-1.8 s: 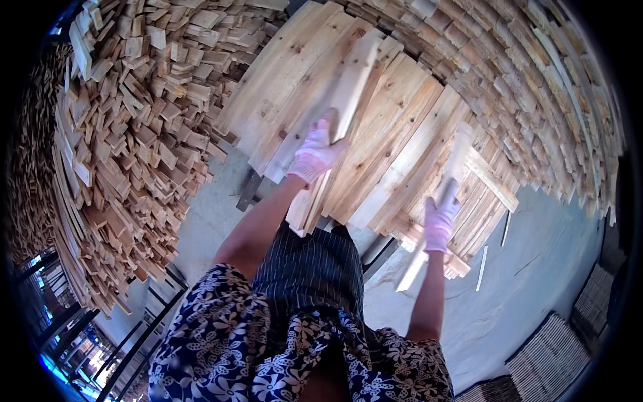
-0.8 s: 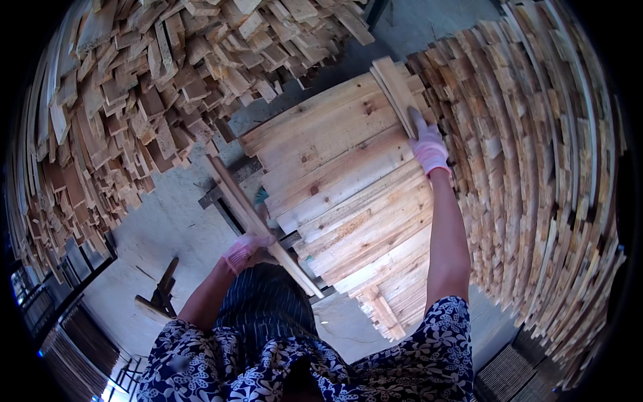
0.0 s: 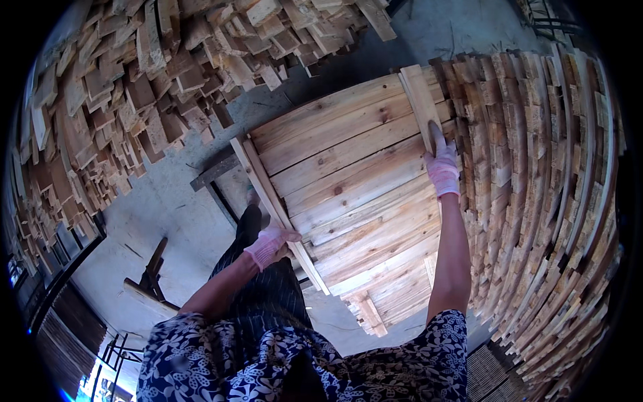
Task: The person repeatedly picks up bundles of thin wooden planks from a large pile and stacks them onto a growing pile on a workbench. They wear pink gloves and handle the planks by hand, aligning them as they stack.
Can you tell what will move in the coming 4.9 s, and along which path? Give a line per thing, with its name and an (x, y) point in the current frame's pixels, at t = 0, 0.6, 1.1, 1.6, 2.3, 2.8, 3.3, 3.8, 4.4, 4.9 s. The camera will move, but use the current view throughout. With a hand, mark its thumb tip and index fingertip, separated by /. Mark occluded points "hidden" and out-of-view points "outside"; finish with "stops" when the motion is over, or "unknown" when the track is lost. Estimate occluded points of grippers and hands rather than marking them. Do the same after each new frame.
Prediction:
bunch of narrow wooden strips: (278, 216) (267, 223) (266, 237) (291, 250) (323, 178) (331, 168) hidden hidden hidden hidden
bunch of pale wooden strips: (430, 136) (437, 156) stops
left hand: (296, 244)/(295, 231) (291, 245)/(280, 228) (283, 255)/(282, 244) (306, 268)/(311, 260) (234, 278)/(231, 265) (175, 286)/(170, 272) unknown
right hand: (428, 155)/(433, 124) (296, 115)/(299, 105) (380, 199)/(394, 181) (339, 281)/(354, 256) (324, 222)/(329, 202) (319, 210)/(333, 186) (59, 249)/(59, 229) (19, 212)/(35, 190) unknown

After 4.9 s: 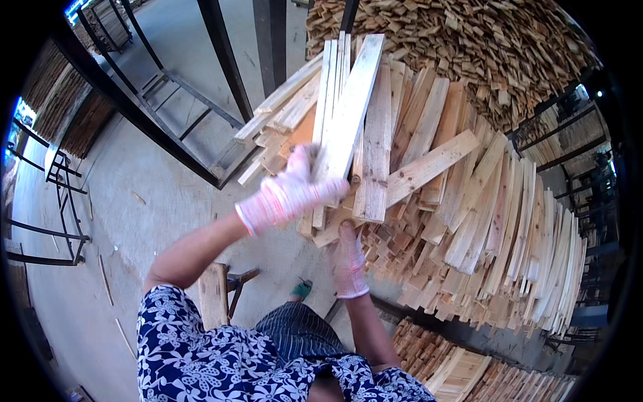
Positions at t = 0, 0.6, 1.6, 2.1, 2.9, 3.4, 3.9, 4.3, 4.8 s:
large bundle of wooden planks: (357, 131) (336, 119) (312, 169) (304, 173) (307, 211) (313, 245) (352, 256) (398, 331) (419, 326)
left hand: (347, 187)/(312, 147) (308, 110)/(283, 104) (264, 196)/(249, 160) (259, 127)/(262, 127) (243, 175)/(262, 176) (241, 223)/(271, 224) (303, 212)/(319, 207) (425, 287)/(419, 295) (448, 326)/(457, 302)
right hand: (341, 229)/(342, 209) (331, 181)/(346, 160) (347, 225)/(326, 213) (361, 198)/(339, 187) (357, 226)/(331, 218) (369, 252)/(343, 240) (408, 297)/(394, 272) (415, 368)/(415, 348) (430, 352)/(421, 350)

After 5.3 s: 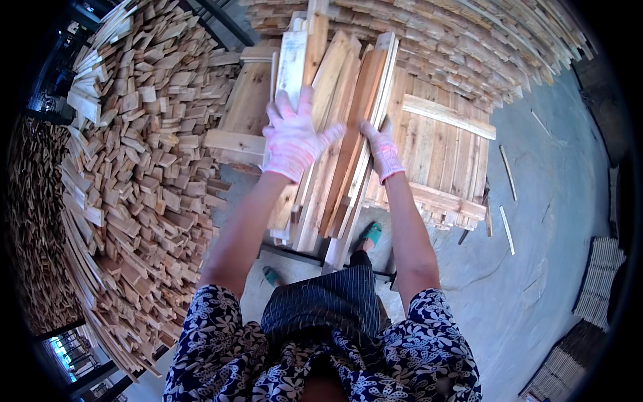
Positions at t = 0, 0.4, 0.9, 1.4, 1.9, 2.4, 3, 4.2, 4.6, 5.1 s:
large bundle of wooden planks: (327, 136) (327, 125) (323, 122) (318, 115) (317, 109) (310, 111) (311, 109) (306, 105) stops
short pale wooden plank: hidden (425, 132) (425, 132) (411, 129) (387, 124) (378, 142) stops
whitish knotted plank: hidden hidden (451, 158) (457, 143) (457, 143) (445, 150) (410, 137) stops
reddish wooden plank: (354, 136) (439, 146) (457, 164) (466, 119) (466, 119) (466, 119) (466, 119) (466, 119) (491, 153) (467, 137)
left hand: (339, 136)/(306, 93) (327, 151)/(304, 107) (324, 150)/(301, 108) (328, 154)/(305, 109) (324, 156)/(306, 111) (320, 154)/(301, 111) (316, 159)/(299, 113) (308, 160)/(290, 112) (308, 158)/(291, 112) (311, 153)/(296, 108)
right hand: (359, 118)/(384, 116) (415, 159)/(421, 153) (455, 170)/(466, 162) (385, 168)/(404, 143) (365, 137)/(387, 120) (435, 181)/(446, 164) (422, 142)/(439, 127) (430, 153)/(441, 136) (457, 197)/(472, 177) (434, 159)/(447, 144)

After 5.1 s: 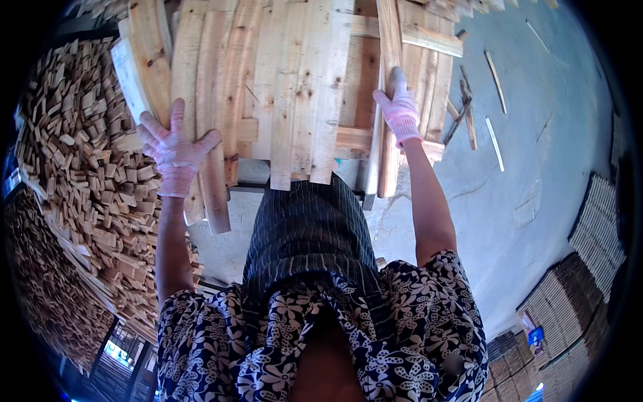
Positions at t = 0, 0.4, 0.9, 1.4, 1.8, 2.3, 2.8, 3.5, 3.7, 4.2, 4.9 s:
large bundle of wooden planks: (186, 85) (201, 89) (197, 92) (195, 97) (191, 111) (209, 99) (188, 104) (278, 90) (291, 88) (280, 97) (281, 103)
reddish wooden plank: (392, 90) (377, 82) (353, 70) (360, 74) (356, 70) stops
bunch of thin pale planks: hidden hidden hidden hidden hidden (249, 104) (367, 118) (428, 100) (439, 114) (440, 100) (440, 100)
left hand: (213, 133)/(178, 99) (220, 134)/(184, 99) (223, 131)/(187, 96) (227, 130)/(190, 98) (192, 126)/(149, 111) (218, 135)/(173, 109) (213, 133)/(169, 118) (293, 107)/(255, 78) (307, 100)/(268, 72) (297, 101)/(265, 77) (292, 108)/(267, 81)
right hand: (379, 93)/(400, 71) (378, 83)/(399, 62) (353, 55)/(377, 36) (352, 61)/(367, 45) (211, 112)/(251, 70) (250, 108)/(282, 78) (368, 138)/(392, 107) (412, 114)/(442, 91) (426, 111)/(453, 97) (390, 85)/(417, 73) (366, 74)/(378, 56)

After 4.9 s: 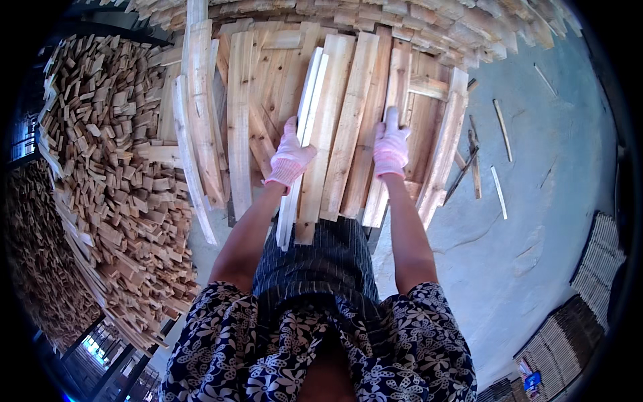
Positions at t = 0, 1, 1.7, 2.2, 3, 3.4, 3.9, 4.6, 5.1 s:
large bundle of wooden planks: (301, 141) (179, 155) (186, 148) (182, 149) (180, 156) (185, 158) (180, 156) (184, 160) (198, 147)
bunch of thin pale planks: (445, 146) (445, 146) (445, 146) (445, 146) (445, 146) (445, 146) (443, 159) (422, 153) (429, 146)
left hand: (311, 147)/(291, 119) (181, 144)/(159, 127) (199, 145)/(170, 125) (193, 146)/(169, 125) (190, 151)/(173, 134) (195, 153)/(178, 131) (188, 149)/(172, 130) (194, 147)/(175, 129) (212, 143)/(182, 123)
right hand: (381, 122)/(393, 107) (316, 131)/(340, 106) (402, 138)/(416, 126) (413, 59)/(431, 53) (407, 120)/(422, 108) (398, 126)/(412, 117) (455, 137)/(466, 132) (421, 131)/(438, 124) (309, 134)/(321, 106)

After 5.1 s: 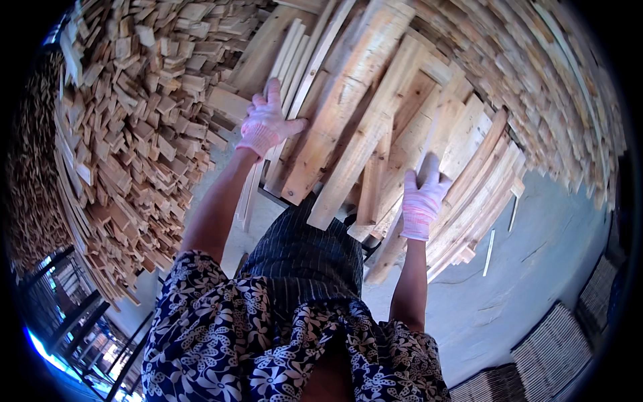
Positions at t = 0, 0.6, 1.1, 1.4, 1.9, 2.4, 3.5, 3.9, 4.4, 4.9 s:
large bundle of wooden planks: (273, 116) (265, 86) (256, 72) (262, 86) (295, 87) (313, 98) (295, 109) (295, 109) (278, 109) (286, 106)
long pale wooden plank: hidden (288, 36) (278, 25) (273, 35) (298, 85) (350, 58) (424, 165) (393, 83) (322, 77) (266, 45)
left hand: (299, 123)/(269, 81) (281, 89)/(264, 61) (268, 87)/(260, 69) (247, 109)/(235, 83) (281, 113)/(263, 86) (305, 178)/(292, 133) (411, 198)/(410, 173) (362, 173)/(363, 140) (324, 148)/(305, 97) (266, 78)/(264, 50)
right hand: (409, 171)/(433, 154) (380, 152)/(412, 130) (494, 226)/(503, 220) (485, 216)/(497, 212) (361, 141)/(394, 108) (441, 204)/(463, 193) (476, 229)/(488, 225) (479, 221)/(489, 212) (370, 72)/(376, 67) (351, 137)/(389, 121)

